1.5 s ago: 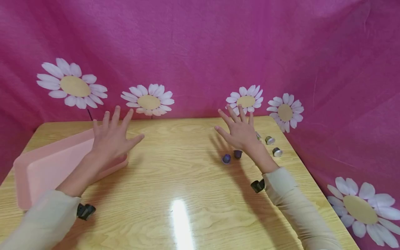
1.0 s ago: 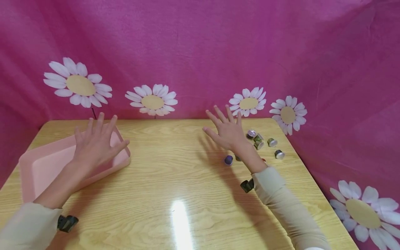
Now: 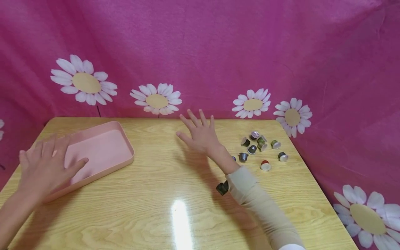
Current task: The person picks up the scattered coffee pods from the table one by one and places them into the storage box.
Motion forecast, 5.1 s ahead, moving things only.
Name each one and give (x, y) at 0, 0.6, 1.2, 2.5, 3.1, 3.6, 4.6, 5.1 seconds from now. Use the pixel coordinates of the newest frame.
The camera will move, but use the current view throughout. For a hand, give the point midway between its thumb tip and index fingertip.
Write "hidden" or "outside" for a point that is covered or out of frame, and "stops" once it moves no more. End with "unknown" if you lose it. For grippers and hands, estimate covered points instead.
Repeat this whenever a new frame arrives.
pink plastic storage tray: (81, 160) (81, 160) (81, 160) (81, 160) (85, 158) (92, 155) (111, 144) (124, 140)
left hand: (87, 146) (62, 162) (45, 170) (46, 171) (47, 171) (54, 167) (77, 154) (91, 147)
right hand: (182, 124) (158, 129) (139, 134) (136, 141) (139, 140) (144, 139) (161, 132) (172, 130)

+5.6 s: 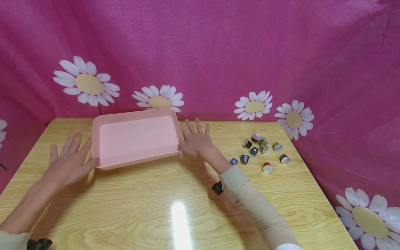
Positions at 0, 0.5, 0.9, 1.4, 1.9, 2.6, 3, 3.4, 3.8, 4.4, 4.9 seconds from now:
pink plastic storage tray: (138, 138) (148, 136) (157, 137) (168, 136) (177, 139) (184, 143) (187, 144) stops
left hand: (103, 145) (115, 142) (125, 142) (136, 141) (146, 143) (154, 145) (157, 146) stops
right hand: (183, 130) (192, 130) unknown

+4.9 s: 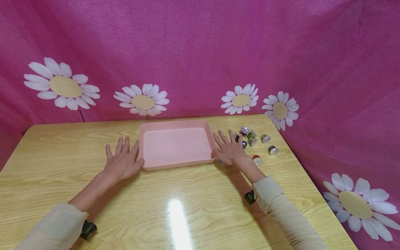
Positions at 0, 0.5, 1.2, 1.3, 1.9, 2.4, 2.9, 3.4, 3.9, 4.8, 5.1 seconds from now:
red coffee pod: (257, 160) (257, 160) (257, 160) (257, 160) (257, 160) (257, 160) (257, 160) (257, 160) (256, 160) (250, 154) (240, 149)

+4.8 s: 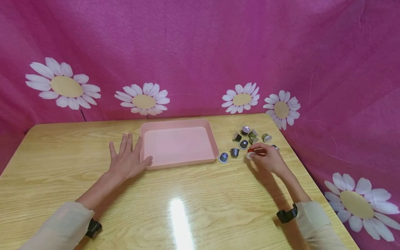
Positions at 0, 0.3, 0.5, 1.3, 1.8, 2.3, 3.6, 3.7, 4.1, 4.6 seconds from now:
red coffee pod: (251, 153) (241, 148) (234, 144) (194, 130) (179, 126) (166, 126) (159, 132) stops
right hand: (250, 151) (241, 147) (234, 142) (196, 129) (181, 125) (169, 125) (162, 131) stops

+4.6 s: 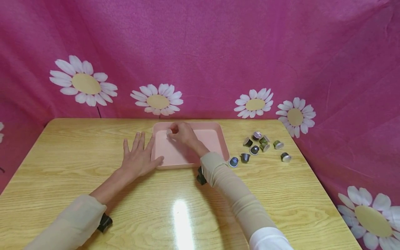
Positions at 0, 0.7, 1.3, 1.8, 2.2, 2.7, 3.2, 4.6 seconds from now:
right hand: (173, 132) (174, 133) (181, 127) (195, 122) (211, 123) (228, 133) (235, 149) (234, 162)

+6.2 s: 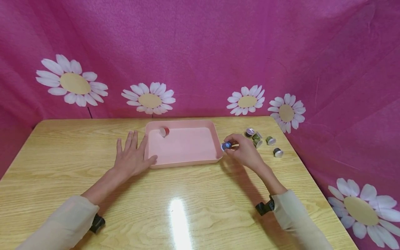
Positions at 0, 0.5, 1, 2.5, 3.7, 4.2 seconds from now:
blue coffee pod: (226, 146) (211, 138) (192, 130) (176, 130) stops
right hand: (226, 146) (212, 138) (193, 130) (179, 130) stops

